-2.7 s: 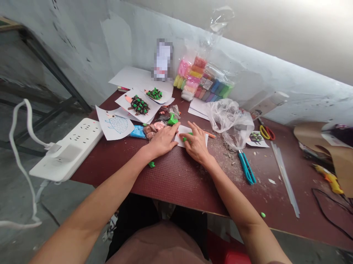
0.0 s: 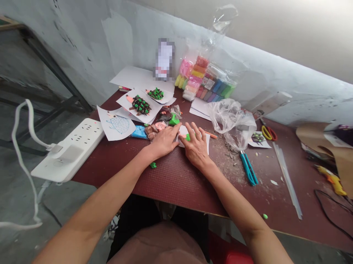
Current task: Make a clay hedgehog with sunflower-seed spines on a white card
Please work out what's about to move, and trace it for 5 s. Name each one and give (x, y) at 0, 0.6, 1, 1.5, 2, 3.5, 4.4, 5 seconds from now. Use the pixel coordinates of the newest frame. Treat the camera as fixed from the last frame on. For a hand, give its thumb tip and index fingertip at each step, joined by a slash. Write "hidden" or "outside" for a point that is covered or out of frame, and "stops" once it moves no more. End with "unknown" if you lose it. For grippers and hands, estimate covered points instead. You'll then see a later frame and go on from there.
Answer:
left hand: (177, 141)/(182, 124) (176, 141)/(183, 124) (177, 141)/(182, 125) (177, 141)/(182, 125) (176, 141)/(182, 125) (178, 137)/(182, 137) (165, 120)/(168, 119) (159, 121)/(160, 118)
right hand: (185, 142)/(176, 136) (186, 139)/(180, 135) (184, 139)/(179, 134) (183, 141)/(177, 136) (183, 142)/(178, 136) (191, 142)/(185, 137) (207, 130)/(203, 138) (175, 152)/(173, 155)

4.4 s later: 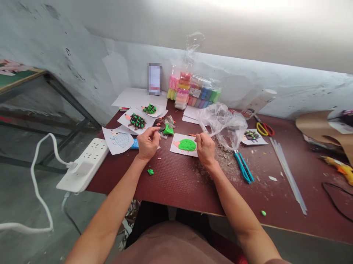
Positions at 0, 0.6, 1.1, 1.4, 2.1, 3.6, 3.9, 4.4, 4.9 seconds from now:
black clay in clear wrapper: (160, 125) (160, 125) (160, 125) (160, 125) (160, 125) (173, 148) (160, 141) (165, 134) (174, 139)
pink clay in clear wrapper: (154, 137) (155, 138) (157, 137) (159, 141) (158, 148) stops
left hand: (157, 131)/(160, 129) (153, 132)/(155, 129) (159, 135)/(162, 132) (162, 139)/(165, 136) (155, 142)/(157, 140) (179, 143)/(176, 144) (163, 134)/(162, 135) (170, 138)/(170, 134) (182, 139)/(181, 139)
right hand: (197, 134)/(195, 142) (170, 158)/(169, 161) (168, 158)/(169, 162) (166, 159)/(168, 164) (165, 160)/(167, 164) (180, 142)/(181, 141) (177, 146)/(177, 154) (181, 144)/(179, 143) (186, 135)/(184, 141)

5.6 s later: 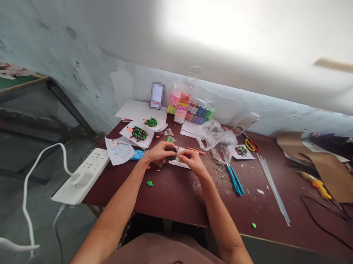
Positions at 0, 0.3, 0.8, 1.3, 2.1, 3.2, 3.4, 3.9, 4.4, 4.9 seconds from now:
black clay in clear wrapper: (172, 154) (175, 151) (175, 154) (174, 157) (164, 144) (157, 145) stops
left hand: (179, 154)/(178, 152) (182, 150)/(180, 147) (182, 152)/(178, 150) (184, 154)/(177, 155) (166, 145)/(169, 145) (186, 149)/(182, 150) (186, 146)/(180, 149) (185, 149)/(180, 153) (186, 149)/(180, 153) (181, 146)/(177, 146)
right hand: (177, 155)/(179, 158) (184, 148)/(186, 152) (183, 152)/(181, 152) (179, 155)/(178, 153) (190, 146)/(188, 148) (181, 150)/(181, 150) (181, 150)/(181, 149) (182, 150)/(180, 151) (184, 152)/(182, 152) (190, 149)/(188, 150)

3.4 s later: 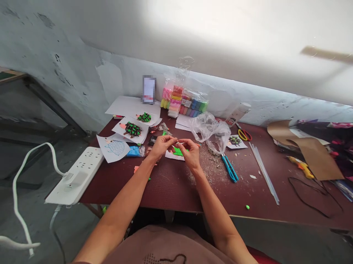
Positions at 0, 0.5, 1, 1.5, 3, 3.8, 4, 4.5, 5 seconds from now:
left hand: (181, 139)/(176, 143) (181, 142)/(176, 146) (182, 141)/(176, 146) (177, 140)/(172, 140) (176, 137)/(172, 138) (174, 136)/(169, 138) (173, 136)/(172, 137) (172, 131)/(169, 141) (170, 142)/(174, 142)
right hand: (177, 143)/(177, 142) (178, 143)/(176, 144) (180, 145)/(178, 145) (186, 142)/(184, 143) (181, 142)/(182, 148) (180, 144)/(181, 146) (178, 146)/(181, 148) (182, 140)/(183, 149) (180, 147)/(178, 145)

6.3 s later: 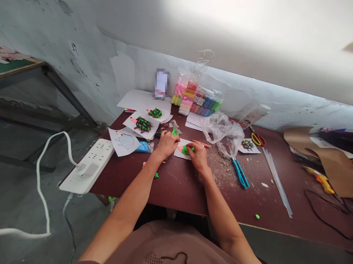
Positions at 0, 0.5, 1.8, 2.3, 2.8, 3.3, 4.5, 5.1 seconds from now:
left hand: (176, 142)/(180, 144) (176, 142)/(180, 144) (175, 142)/(180, 144) (176, 142)/(180, 144) (176, 142)/(180, 144) (178, 141)/(179, 144) (178, 131)/(177, 139) (166, 129)/(170, 128)
right hand: (187, 147)/(185, 148) (185, 147)/(181, 148) (186, 150)/(181, 149) (189, 150)/(183, 148) (188, 150)/(181, 148) (186, 150)/(180, 149) (186, 138)/(186, 141) (177, 144)/(176, 144)

